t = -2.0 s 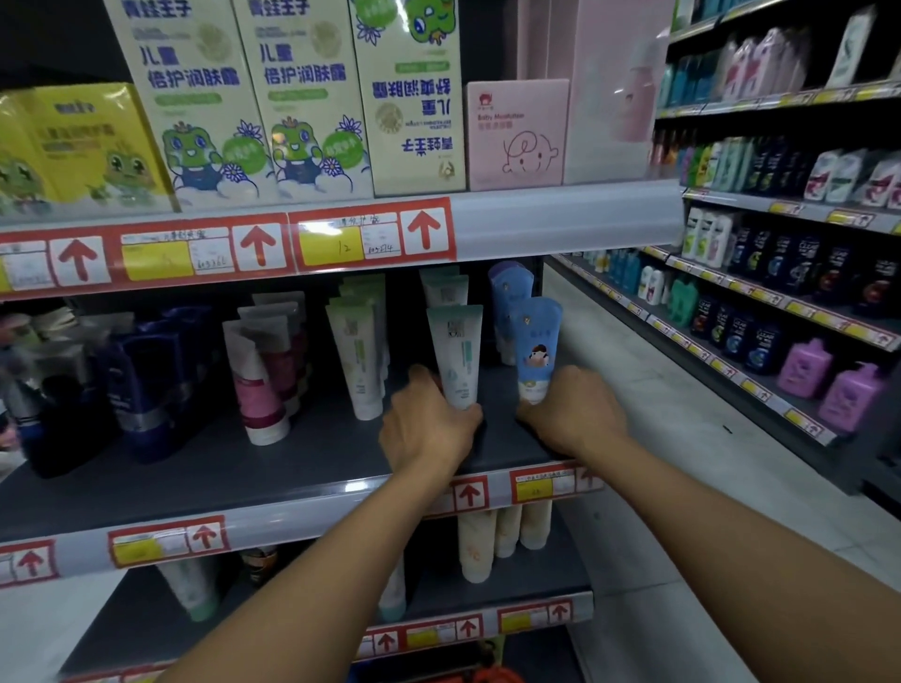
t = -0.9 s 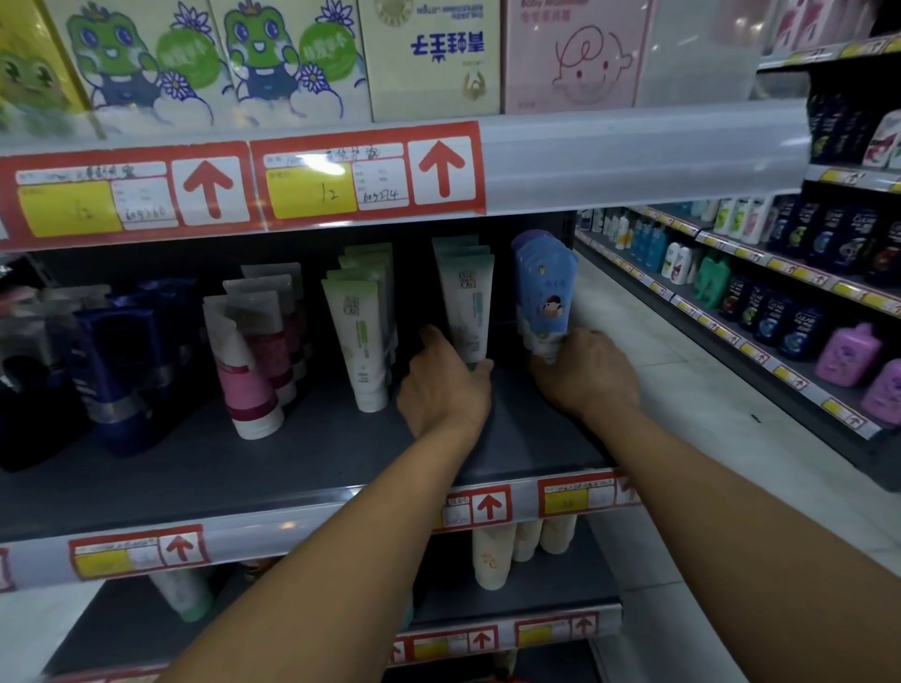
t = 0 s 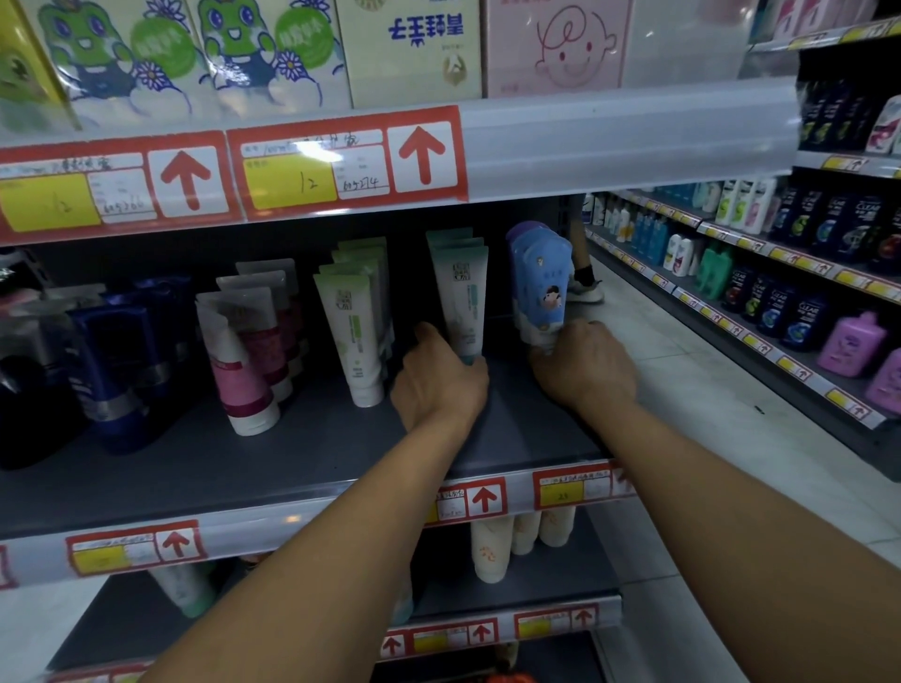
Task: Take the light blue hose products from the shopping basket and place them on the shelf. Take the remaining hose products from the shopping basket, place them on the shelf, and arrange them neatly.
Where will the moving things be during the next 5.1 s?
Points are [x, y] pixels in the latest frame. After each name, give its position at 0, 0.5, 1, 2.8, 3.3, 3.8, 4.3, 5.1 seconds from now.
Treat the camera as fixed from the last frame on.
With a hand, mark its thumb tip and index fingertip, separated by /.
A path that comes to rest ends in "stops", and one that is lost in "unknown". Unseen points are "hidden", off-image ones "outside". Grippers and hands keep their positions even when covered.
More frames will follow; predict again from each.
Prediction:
white tube with teal cap: [462, 300] [461, 300] [461, 304] [470, 277] stops
light blue cartoon tube: [546, 292] [545, 290] [543, 292] [547, 271] stops
left hand: [478, 353]/[436, 342] [480, 353]/[436, 344] [485, 369]/[425, 341] outside outside outside outside outside
right hand: [534, 347]/[566, 339] [533, 347]/[562, 341] [546, 351]/[570, 351] outside outside unknown

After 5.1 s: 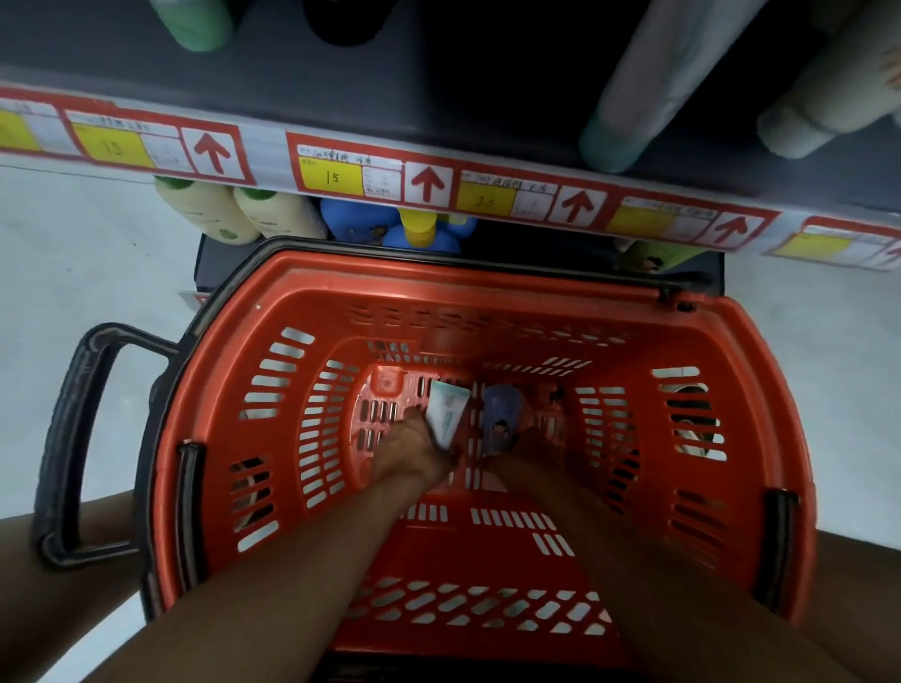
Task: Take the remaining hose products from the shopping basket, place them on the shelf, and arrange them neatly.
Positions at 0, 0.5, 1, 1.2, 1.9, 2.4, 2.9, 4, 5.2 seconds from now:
white tube with teal cap: [445, 417] [453, 387] [565, 336] [856, 261] hidden hidden hidden hidden hidden
light blue cartoon tube: [500, 423] [542, 404] [753, 373] outside hidden hidden hidden hidden hidden
left hand: [457, 451]/[424, 424] [478, 450]/[428, 402] [597, 461]/[526, 367] [885, 510]/[742, 323] unknown
right hand: [481, 450]/[504, 445] [517, 461]/[530, 446] [658, 458]/[734, 420] outside unknown

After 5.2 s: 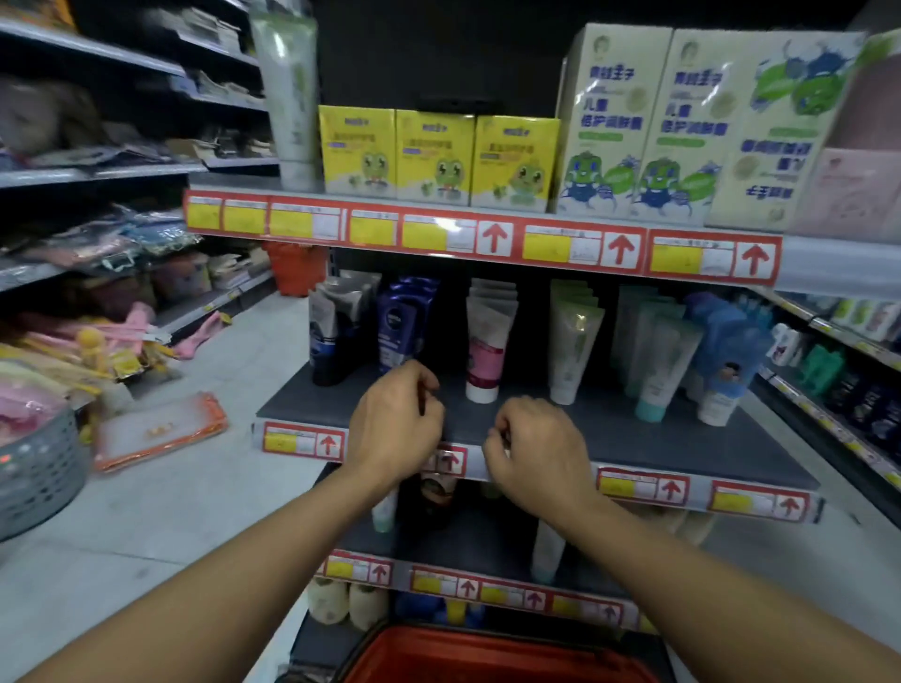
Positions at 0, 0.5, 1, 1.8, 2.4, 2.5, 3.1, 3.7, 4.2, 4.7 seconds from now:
left hand: [430, 399]/[433, 388] [317, 344]/[297, 339] [343, 365]/[303, 340] [345, 360]/[313, 364] [317, 353]/[301, 349] [308, 361]/[302, 359] [430, 402]/[428, 396] [500, 387]/[458, 365] [504, 391]/[467, 374] [505, 385]/[466, 379]
right hand: [498, 435]/[511, 439] [393, 385]/[427, 367] [363, 381]/[417, 362] [380, 376]/[415, 377] [380, 374]/[422, 377] [384, 372]/[419, 381] [516, 394]/[529, 409] [545, 387]/[588, 386] [555, 391]/[578, 389] [553, 389]/[586, 392]

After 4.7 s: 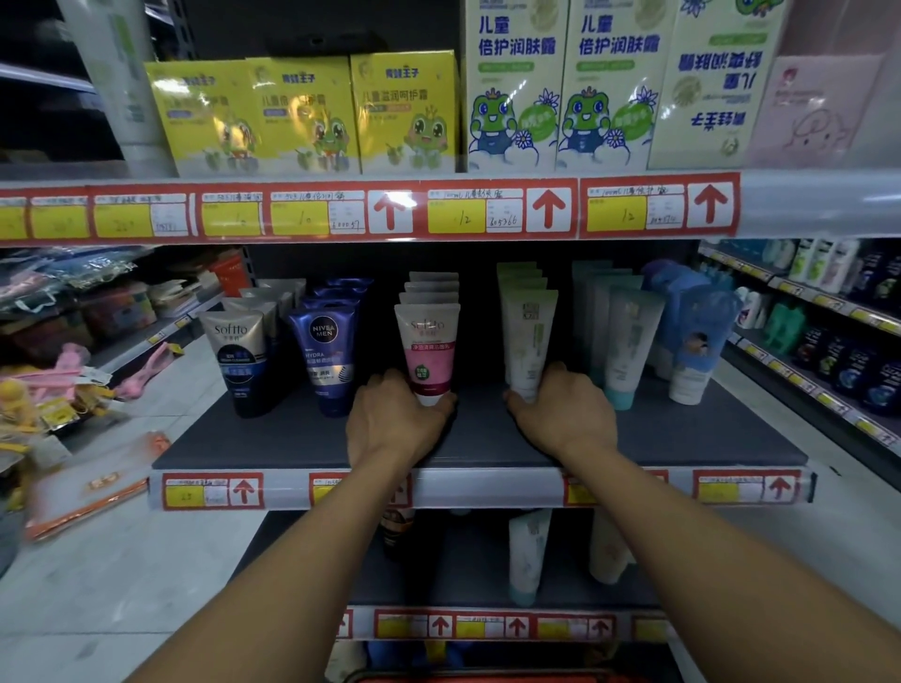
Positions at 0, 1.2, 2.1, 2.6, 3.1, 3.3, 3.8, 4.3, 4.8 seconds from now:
left hand: [455, 389]/[411, 387] [450, 389]/[404, 384] [477, 401]/[471, 392] [636, 403]/[624, 388] [653, 395]/[595, 364] [638, 400]/[603, 373] [642, 394]/[595, 378] [646, 393]/[594, 379] [651, 395]/[596, 372]
right hand: [509, 386]/[548, 385] [511, 389]/[549, 384] [579, 385]/[596, 398] [716, 386]/[735, 393] [668, 387]/[721, 382] [681, 387]/[719, 389] [690, 386]/[723, 389] stops

